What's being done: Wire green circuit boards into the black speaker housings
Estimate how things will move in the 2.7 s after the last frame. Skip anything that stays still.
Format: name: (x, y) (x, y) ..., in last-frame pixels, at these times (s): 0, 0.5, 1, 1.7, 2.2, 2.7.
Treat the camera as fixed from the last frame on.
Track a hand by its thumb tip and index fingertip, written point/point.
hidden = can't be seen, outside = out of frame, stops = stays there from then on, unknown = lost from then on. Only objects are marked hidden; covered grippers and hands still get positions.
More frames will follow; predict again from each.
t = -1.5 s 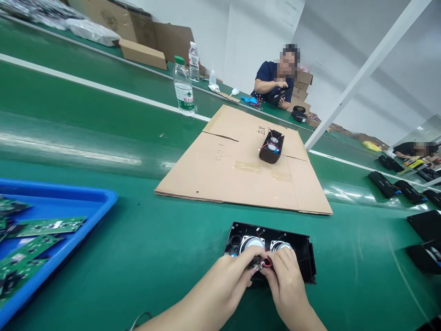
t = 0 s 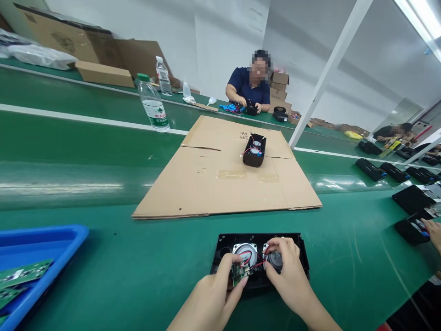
left hand: (241, 276)/(242, 268) (240, 267)/(241, 259) (242, 271)/(242, 267) (242, 270)/(240, 266) (242, 274)/(244, 270) (246, 278)/(250, 274)
right hand: (272, 260)/(267, 247) (267, 258)/(262, 256) (261, 264)/(256, 272) (262, 264)/(254, 266) (257, 266)/(252, 270) (258, 268)/(253, 277)

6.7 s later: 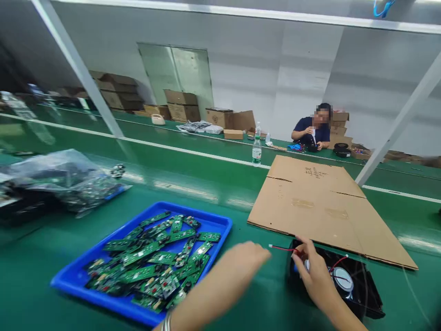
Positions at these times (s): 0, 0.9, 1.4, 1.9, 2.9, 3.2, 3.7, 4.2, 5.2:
green circuit board: hidden (288, 237) (297, 250) (299, 244) (309, 252) (305, 253) (299, 256) (319, 267) (315, 263)
right hand: (296, 254)/(295, 240) (309, 250)/(302, 246) (314, 247)/(305, 250) (306, 257)/(305, 263) (314, 255)/(305, 263) (313, 260)/(305, 264) (326, 254)/(318, 254) (335, 284)/(330, 281) (327, 278)/(321, 280)

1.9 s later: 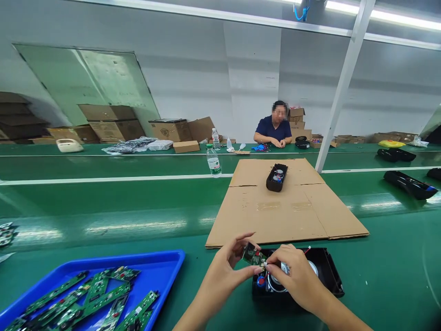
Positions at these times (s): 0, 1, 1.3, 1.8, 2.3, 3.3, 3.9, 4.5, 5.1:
green circuit board: (254, 256) (263, 262) (257, 266) (256, 268) (279, 269) (276, 268) (277, 270) (281, 278) (271, 262)
left hand: (260, 268)/(256, 238) (270, 270)/(274, 257) (264, 281)/(267, 270) (263, 278)/(264, 263) (288, 276)/(284, 262) (288, 272)/(285, 258) (289, 275)/(289, 261) (289, 275)/(295, 272) (283, 264)/(277, 260)
right hand: (267, 265)/(266, 273) (272, 261)/(267, 272) (269, 269)/(264, 276) (285, 254)/(280, 256) (303, 279)/(296, 278) (296, 275)/(291, 280) (294, 278)/(292, 294) (292, 279)/(288, 280) (299, 271)/(297, 268)

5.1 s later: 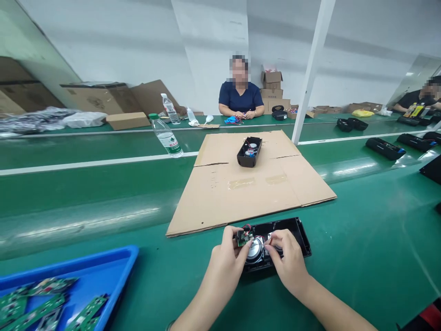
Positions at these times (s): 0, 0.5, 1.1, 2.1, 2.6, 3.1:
black speaker housing: (267, 246) (267, 246) (267, 246) (274, 239) (328, 226) (373, 215)
black speaker housing: (267, 246) (267, 246) (267, 246) (274, 239) (328, 226) (373, 215)
green circuit board: (244, 237) (248, 244) (254, 245) (370, 188) stops
left hand: (252, 240)/(246, 237) (255, 243)/(251, 240) (258, 245)/(259, 244) (247, 231)/(240, 215) (241, 196)/(240, 191) (251, 165)/(243, 157)
right hand: (270, 242)/(268, 240) (267, 243)/(262, 246) (267, 245)/(265, 245) (294, 261)/(290, 221) unknown

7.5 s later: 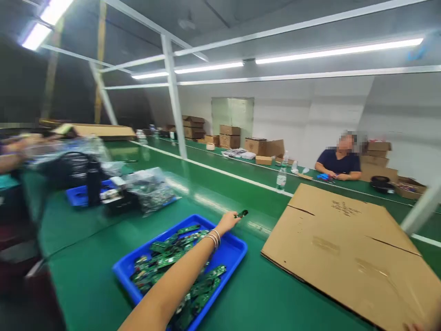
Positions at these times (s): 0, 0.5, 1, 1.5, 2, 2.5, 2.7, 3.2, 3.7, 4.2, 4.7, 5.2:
green circuit board: (240, 215) (234, 229) (223, 255) outside (284, 307) (280, 296) (285, 301) (287, 307) (290, 318) (291, 328) outside outside

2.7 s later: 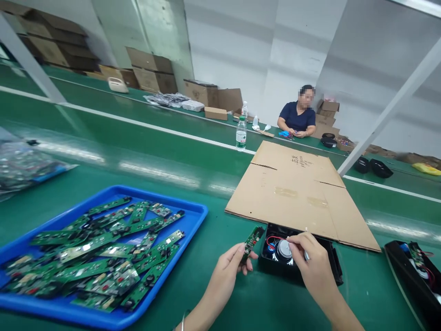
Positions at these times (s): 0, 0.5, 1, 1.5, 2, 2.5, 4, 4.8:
green circuit board: (252, 243) (254, 246) (258, 253) (259, 259) (262, 265) (259, 268) (286, 251) (288, 249)
left hand: (249, 243)/(255, 258) (256, 256)/(260, 244) (263, 271)/(264, 252) (264, 272)/(264, 258) (266, 279)/(268, 266) (273, 279)/(269, 263) (292, 253)/(294, 247) (290, 248)/(295, 252)
right hand: (289, 246)/(284, 248) (273, 245)/(269, 249) (270, 249)/(264, 254) (266, 254)/(267, 267) (267, 257)/(267, 271) (306, 247)/(297, 243) (291, 256)/(287, 263) (292, 253)/(289, 257)

